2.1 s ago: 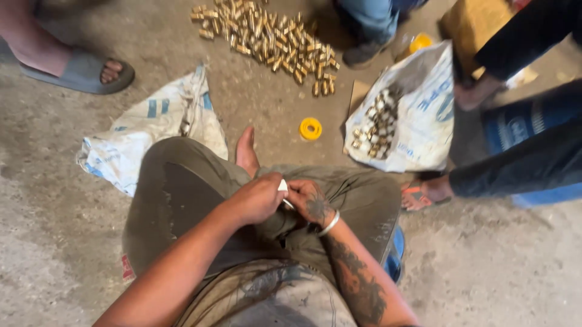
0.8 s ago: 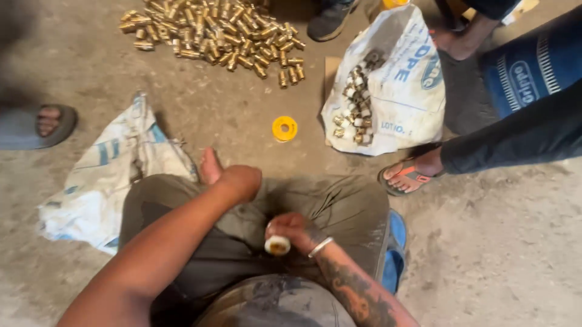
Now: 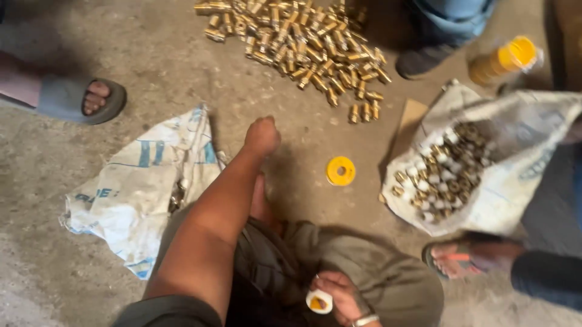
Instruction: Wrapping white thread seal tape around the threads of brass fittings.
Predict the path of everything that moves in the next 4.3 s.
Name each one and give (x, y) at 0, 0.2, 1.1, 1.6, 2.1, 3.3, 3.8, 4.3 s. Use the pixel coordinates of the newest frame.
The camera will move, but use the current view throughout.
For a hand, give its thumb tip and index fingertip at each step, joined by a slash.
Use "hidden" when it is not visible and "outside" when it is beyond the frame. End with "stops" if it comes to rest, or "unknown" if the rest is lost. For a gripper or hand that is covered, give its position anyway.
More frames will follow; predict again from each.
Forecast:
white thread seal tape roll: (319, 302) (320, 313) (302, 281) (285, 251) (282, 272) (272, 321) (288, 268) (275, 261)
brass fitting: hidden hidden (275, 166) (276, 295) (268, 303) (258, 276) (268, 303) (266, 306)
left hand: (273, 133)/(271, 127) (276, 112)/(272, 100) (267, 174)/(271, 175) (274, 304)/(278, 284) (269, 314)/(269, 278) (253, 283)/(265, 268) (260, 301)/(270, 302) (257, 297)/(257, 295)
right hand: (321, 282)/(317, 278) (420, 237)/(415, 240) (318, 98)/(313, 105) (295, 255)/(289, 251) (286, 293)/(281, 284) outside/(287, 283) (299, 296)/(291, 250) (275, 279)/(283, 250)

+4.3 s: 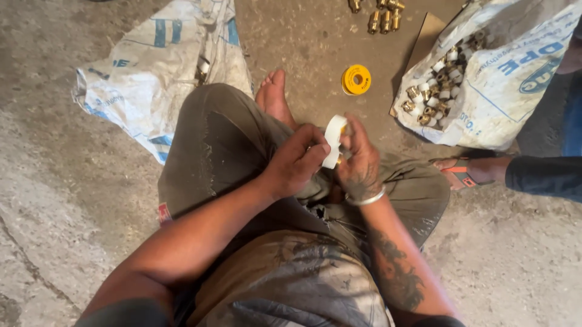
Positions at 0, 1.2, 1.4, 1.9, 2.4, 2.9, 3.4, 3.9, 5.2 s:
white thread seal tape roll: (337, 130) (390, 112) (352, 145) (340, 139) (366, 136) (401, 130) (394, 137) (352, 146) (318, 180)
brass fitting: (333, 159) (354, 168) (337, 166) (349, 159) (362, 173) (368, 181) (349, 173) (354, 167) (312, 161)
left hand: (327, 149)/(324, 152) (354, 154)/(342, 152) (349, 142)/(342, 136) (344, 148)/(336, 148) (361, 163)/(351, 158) (367, 165)/(356, 161) (353, 162)/(345, 157) (345, 171)/(357, 149) (316, 173)/(312, 159)
right hand: (333, 150)/(349, 117) (402, 141)/(394, 108) (331, 186)/(344, 150) (337, 168)/(341, 132) (364, 162)/(369, 126) (405, 158)/(404, 116) (404, 166)/(393, 135) (343, 176)/(358, 133) (318, 169)/(315, 175)

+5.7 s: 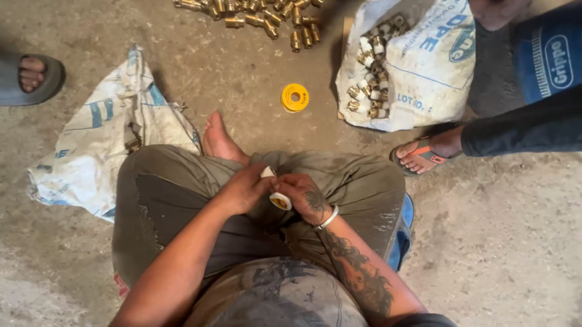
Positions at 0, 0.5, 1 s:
white thread seal tape roll: (281, 201) (283, 230) (296, 222)
left hand: (267, 177)/(265, 172) (259, 178)/(260, 169) (343, 84)/(318, 67)
right hand: (276, 184)/(272, 190) (282, 214)/(278, 221) (294, 209)/(289, 214)

